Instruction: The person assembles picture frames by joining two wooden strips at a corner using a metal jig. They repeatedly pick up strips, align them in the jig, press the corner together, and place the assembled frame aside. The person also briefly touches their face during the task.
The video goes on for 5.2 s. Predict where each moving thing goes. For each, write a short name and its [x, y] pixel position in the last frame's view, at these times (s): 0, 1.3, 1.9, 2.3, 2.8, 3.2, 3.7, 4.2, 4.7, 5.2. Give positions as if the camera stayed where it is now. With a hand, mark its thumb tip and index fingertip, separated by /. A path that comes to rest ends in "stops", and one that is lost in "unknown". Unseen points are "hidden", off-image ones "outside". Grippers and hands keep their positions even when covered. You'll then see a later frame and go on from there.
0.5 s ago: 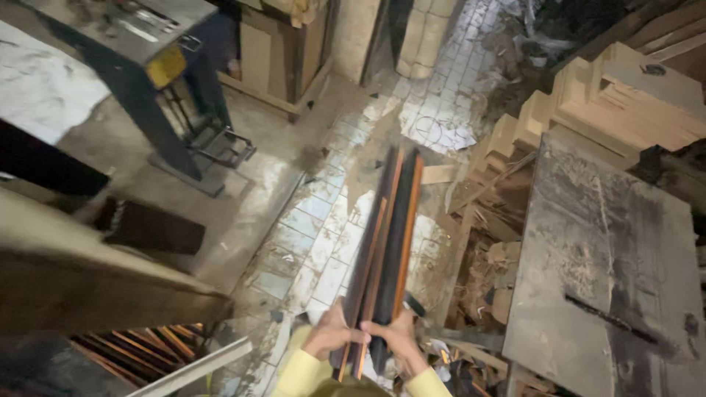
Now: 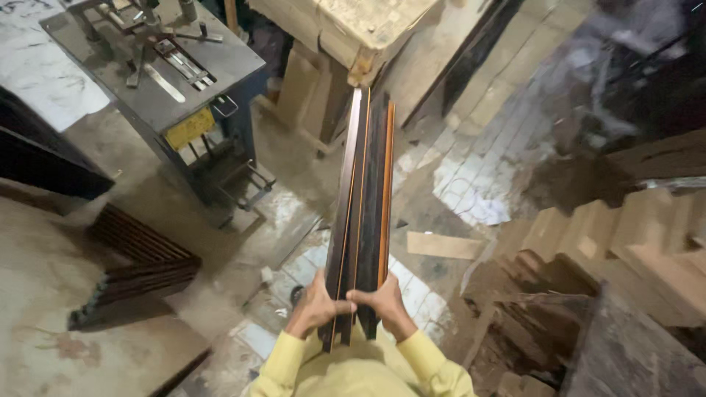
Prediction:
bundle of dark frame strips with orange edges: [362, 215] outside outside hidden hidden hidden hidden hidden hidden hidden
left hand: [352, 310]/[331, 269] outside [279, 65]/[247, 66] [351, 291]/[329, 314] outside outside outside outside outside [129, 389]/outside
right hand: [348, 297]/[359, 271] outside [245, 50]/[237, 70] [313, 222]/[322, 272] outside outside outside outside outside/[161, 376] [143, 369]/[155, 333]

